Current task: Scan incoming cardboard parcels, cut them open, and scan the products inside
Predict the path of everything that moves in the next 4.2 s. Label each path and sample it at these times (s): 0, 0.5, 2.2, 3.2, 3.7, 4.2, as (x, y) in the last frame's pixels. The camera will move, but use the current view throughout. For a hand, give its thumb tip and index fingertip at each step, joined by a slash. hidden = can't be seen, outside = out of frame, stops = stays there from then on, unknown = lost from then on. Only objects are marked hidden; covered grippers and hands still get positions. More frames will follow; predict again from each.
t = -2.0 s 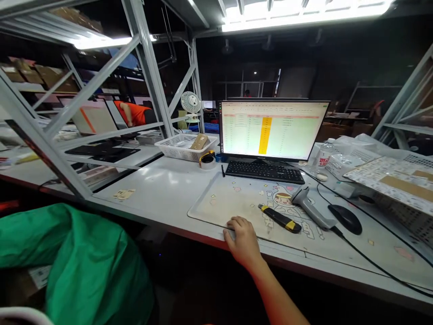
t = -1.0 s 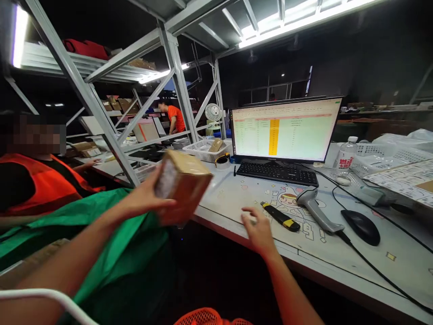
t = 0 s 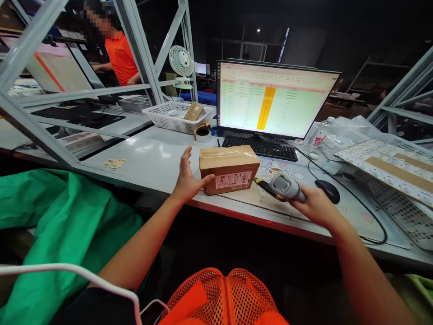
brown cardboard parcel: (229, 169) (229, 169) (216, 163) (221, 166) stops
gray barcode scanner: (288, 189) (279, 200) hidden (304, 180) stops
black and yellow utility knife: (269, 189) (269, 189) (269, 189) (254, 153) (255, 156) (256, 161)
left hand: (215, 175)/(193, 147) (215, 181)/(201, 158) (206, 173)/(195, 154) (212, 183)/(206, 167) (212, 183)/(204, 170) (210, 181)/(201, 171)
right hand: (289, 200)/(290, 197) (285, 212)/(282, 205) (259, 164)/(262, 162) (254, 152)/(255, 161) (254, 153)/(257, 164) (254, 160)/(260, 169)

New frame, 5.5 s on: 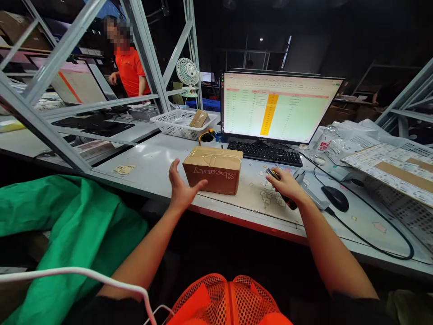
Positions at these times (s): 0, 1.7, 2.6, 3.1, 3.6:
brown cardboard parcel: (214, 170) (219, 176) (224, 172) (227, 170) (223, 177)
black and yellow utility knife: (281, 187) (211, 136) (293, 195) hidden hidden
left hand: (206, 181)/(178, 160) (201, 181)/(200, 159) unknown
right hand: (266, 176)/(267, 175) (190, 156)/(190, 157) (270, 189)/(266, 182) (226, 156)/(226, 161) (225, 152)/(235, 159)

